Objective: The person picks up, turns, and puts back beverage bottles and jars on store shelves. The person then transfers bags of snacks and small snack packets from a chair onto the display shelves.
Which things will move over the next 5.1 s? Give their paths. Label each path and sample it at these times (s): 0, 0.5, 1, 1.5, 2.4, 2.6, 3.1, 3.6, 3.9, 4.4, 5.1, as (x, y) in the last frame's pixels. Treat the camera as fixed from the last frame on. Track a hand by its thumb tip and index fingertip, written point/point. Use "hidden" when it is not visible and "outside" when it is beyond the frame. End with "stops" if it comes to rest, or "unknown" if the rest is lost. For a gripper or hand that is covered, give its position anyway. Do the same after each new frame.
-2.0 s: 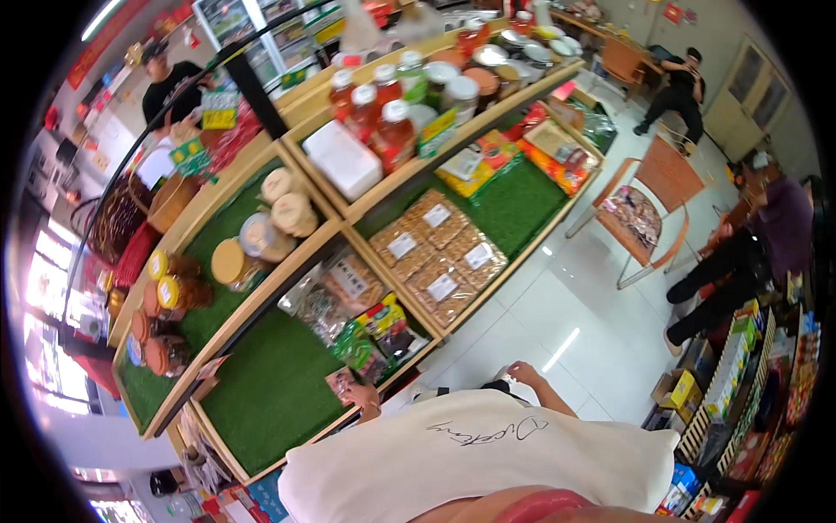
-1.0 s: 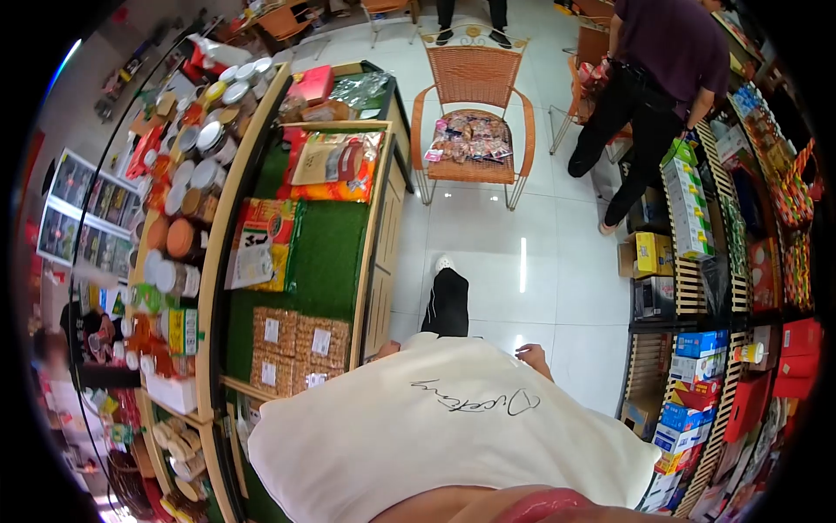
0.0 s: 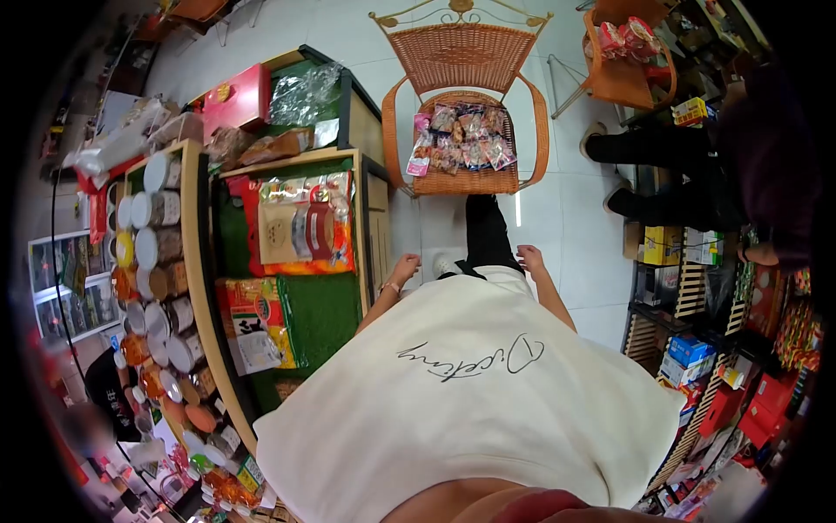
small clear snack packet with blue top edge: (498, 153) (498, 153) (475, 132) (435, 133) (539, 422) (540, 440) (498, 498) (479, 511) outside outside (381, 491)
left hand: (419, 257)/(419, 258) (450, 166)/(450, 173) (471, 125)/(472, 128) (445, 145)/(431, 148) (563, 422)/(558, 420) (563, 442)/(557, 440) (516, 510)/(513, 505) (491, 516)/(488, 515) outside outside (386, 497)/(386, 495)
right hand: (518, 246)/(517, 246) (498, 144)/(498, 146) (477, 120)/(480, 121) (445, 121)/(443, 120) (551, 422)/(536, 418) (549, 438)/(542, 430) (502, 496)/(506, 486) (483, 516)/(487, 507) outside outside/(425, 521) (377, 494)/(380, 493)

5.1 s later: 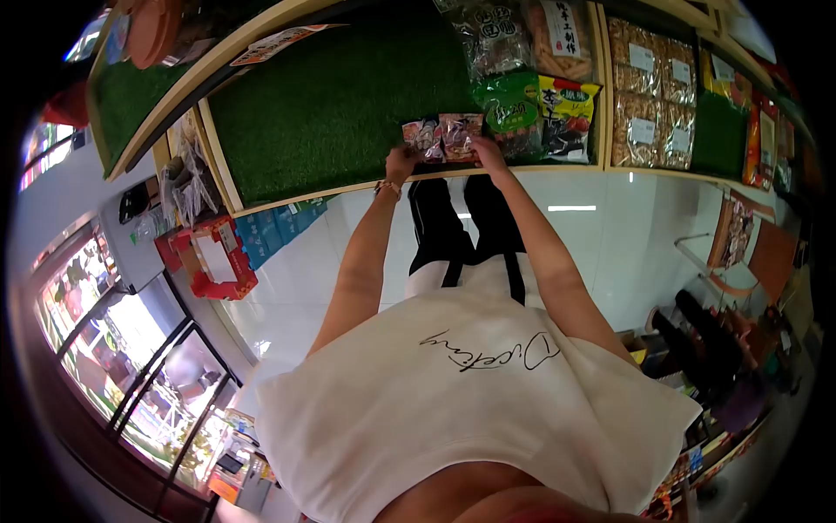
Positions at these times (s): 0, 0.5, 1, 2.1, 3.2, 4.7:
small snack packet with blue and orange print: hidden hidden hidden (729, 259) (729, 259) (754, 257)
left hand: (421, 155)/(416, 153) (410, 173)/(401, 156) (412, 191)/(410, 191) (643, 224)/(638, 218) (721, 209)/(717, 203) (767, 267)/(760, 266)
right hand: (470, 146)/(466, 149) (506, 214)/(505, 215) (532, 303)/(529, 302) (613, 324)/(607, 322) (705, 304)/(705, 305) (765, 263)/(761, 261)

